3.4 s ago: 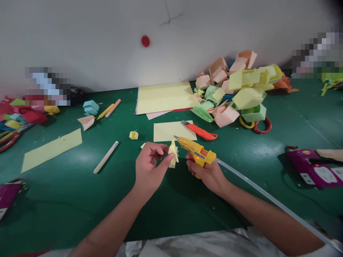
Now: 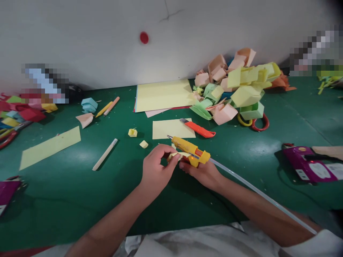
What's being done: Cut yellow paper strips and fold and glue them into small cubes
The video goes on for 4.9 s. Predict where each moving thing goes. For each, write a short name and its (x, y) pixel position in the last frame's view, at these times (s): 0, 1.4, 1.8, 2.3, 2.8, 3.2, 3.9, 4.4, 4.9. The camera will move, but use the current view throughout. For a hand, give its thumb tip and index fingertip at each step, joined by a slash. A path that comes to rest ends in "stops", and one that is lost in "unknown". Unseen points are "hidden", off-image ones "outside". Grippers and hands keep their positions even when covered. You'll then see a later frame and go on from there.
yellow hot glue gun: (192, 151) (189, 154) (189, 154) (189, 155) (188, 156) (189, 156) (196, 152) (199, 148) (195, 151)
folded yellow paper piece: (180, 155) (176, 154) (174, 153) (171, 153) (171, 153) (170, 154) (164, 150) (176, 154) (178, 154)
left hand: (177, 155)/(175, 155) (175, 155)/(173, 155) (174, 154)/(171, 155) (172, 152)/(169, 153) (171, 153)/(168, 153) (171, 153)/(168, 154) (165, 151)/(160, 152) (173, 155)/(176, 157) (170, 156)/(172, 153)
right hand: (180, 165)/(181, 162) (182, 166)/(182, 166) (181, 166)/(181, 165) (181, 167)/(182, 163) (181, 168)/(181, 164) (181, 168)/(182, 164) (183, 165)/(186, 159) (185, 162)/(187, 156) (182, 166)/(185, 166)

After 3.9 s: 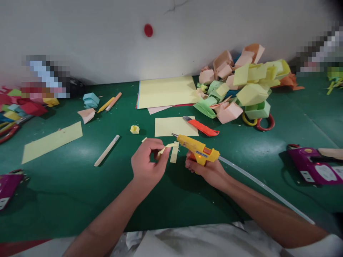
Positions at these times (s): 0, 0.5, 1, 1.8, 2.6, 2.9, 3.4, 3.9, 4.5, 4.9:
yellow hot glue gun: (199, 150) (202, 146) (198, 150) (193, 156) (191, 159) (196, 150) (200, 147) stops
folded yellow paper piece: (167, 148) (179, 152) (181, 152) (180, 158) (178, 154) (163, 150) (169, 154) (164, 139) (169, 141) (170, 147)
left hand: (168, 149)/(163, 150) (176, 153)/(179, 155) (173, 154)/(175, 150) (172, 157)/(177, 159) (170, 156)/(176, 158) (161, 151)/(161, 152) (164, 152)/(164, 152) (165, 143)/(164, 129) (167, 143)/(168, 133) (165, 146)/(172, 139)
right hand: (186, 163)/(188, 157) (188, 161)/(190, 155) (185, 164)/(188, 164) (184, 166)/(186, 161) (185, 170)/(186, 167) (186, 161)/(187, 158) (187, 160)/(190, 155) stops

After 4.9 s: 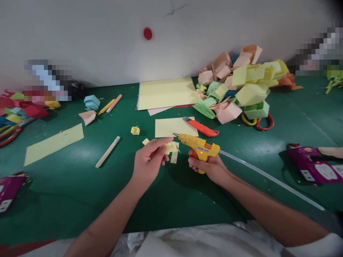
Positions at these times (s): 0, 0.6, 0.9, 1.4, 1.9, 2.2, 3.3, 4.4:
yellow hot glue gun: (202, 147) (201, 147) (200, 148) (195, 152) (193, 154) (191, 158) (182, 172) (196, 154)
folded yellow paper piece: (170, 148) (169, 149) (170, 150) (175, 153) (177, 152) (176, 155) (168, 147) (181, 162)
left hand: (166, 147)/(172, 140) (172, 149)/(173, 146) (172, 151)/(169, 147) (172, 156)/(177, 155) (175, 157)/(180, 157) (172, 156)/(177, 160) (161, 151)/(165, 151) (183, 159)/(180, 165)
right hand: (188, 161)/(190, 155) (187, 162)/(190, 156) (187, 163)/(189, 156) (186, 164)/(185, 158) (186, 164)/(186, 160) (186, 167)/(188, 164) (181, 179)/(182, 174) (190, 159)/(191, 152)

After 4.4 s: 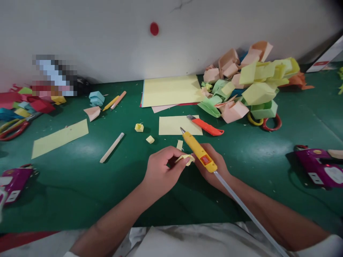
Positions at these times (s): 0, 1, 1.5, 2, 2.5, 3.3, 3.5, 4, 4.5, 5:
yellow hot glue gun: (200, 152) (192, 158) (208, 145) (209, 143) (209, 144) (204, 149) (199, 150) (203, 147) (201, 150) (201, 153)
folded yellow paper piece: (186, 159) (174, 150) (178, 155) (176, 151) (185, 160) (176, 151) (179, 150) (188, 154) (179, 150) (178, 152)
left hand: (187, 157)/(184, 162) (174, 148)/(173, 153) (180, 153)/(176, 155) (176, 148)/(173, 148) (181, 157)/(180, 155) (176, 153)/(175, 153) (183, 156)/(179, 154) (185, 160)/(187, 157) (181, 152)/(177, 157) (178, 152)/(173, 160)
right hand: (194, 157)/(195, 150) (192, 164)/(190, 158) (194, 157)/(196, 152) (196, 158)/(196, 151) (195, 157)/(196, 151) (190, 160)/(191, 155) (188, 159)/(189, 155) (191, 154)/(191, 154) (189, 159)/(189, 159) (189, 162)/(189, 164)

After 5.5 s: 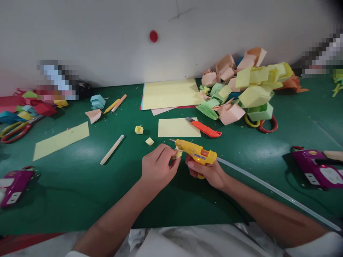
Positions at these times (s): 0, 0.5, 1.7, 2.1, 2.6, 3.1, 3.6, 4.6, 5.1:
yellow hot glue gun: (198, 153) (199, 155) (197, 156) (196, 156) (195, 156) (191, 163) (195, 158) (190, 167) (195, 160)
folded yellow paper piece: (177, 153) (175, 153) (177, 154) (176, 154) (177, 154) (173, 156) (169, 151) stops
left hand: (176, 154)/(174, 158) (173, 153)/(172, 155) (173, 154)/(174, 157) (173, 154)/(175, 156) (173, 154)/(175, 156) (168, 154)/(169, 156) (168, 151)/(166, 152) (171, 151)/(164, 158) (170, 149)/(162, 158)
right hand: (187, 162)/(188, 165) (187, 164)/(189, 166) (187, 166)/(190, 168) (187, 166)/(190, 167) (187, 167)/(190, 167) (185, 174)/(189, 174) (187, 166)/(190, 168) (184, 173)/(191, 173) (187, 167)/(191, 169)

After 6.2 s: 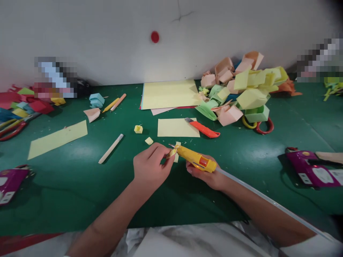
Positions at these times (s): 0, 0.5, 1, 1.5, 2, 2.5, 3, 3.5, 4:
yellow hot glue gun: (198, 159) (202, 150) (193, 161) (197, 155) (206, 141) (193, 153) stops
folded yellow paper piece: (173, 152) (182, 167) (184, 166) (172, 156) (183, 166) (188, 166) (185, 161) (182, 158) (186, 162)
left hand: (172, 153)/(168, 158) (181, 165)/(180, 168) (185, 164)/(183, 169) (175, 155)/(170, 162) (182, 165)/(178, 169) (184, 164)/(183, 166) (182, 161)/(180, 165) (178, 158)/(177, 162) (182, 162)/(181, 165)
right hand: (189, 170)/(190, 169) (190, 159)/(191, 161) (186, 169)/(193, 169) (188, 164)/(190, 165) (197, 151)/(198, 154) (188, 178)/(191, 177) (186, 179)/(190, 177) (184, 171)/(187, 172) (184, 175)/(186, 174)

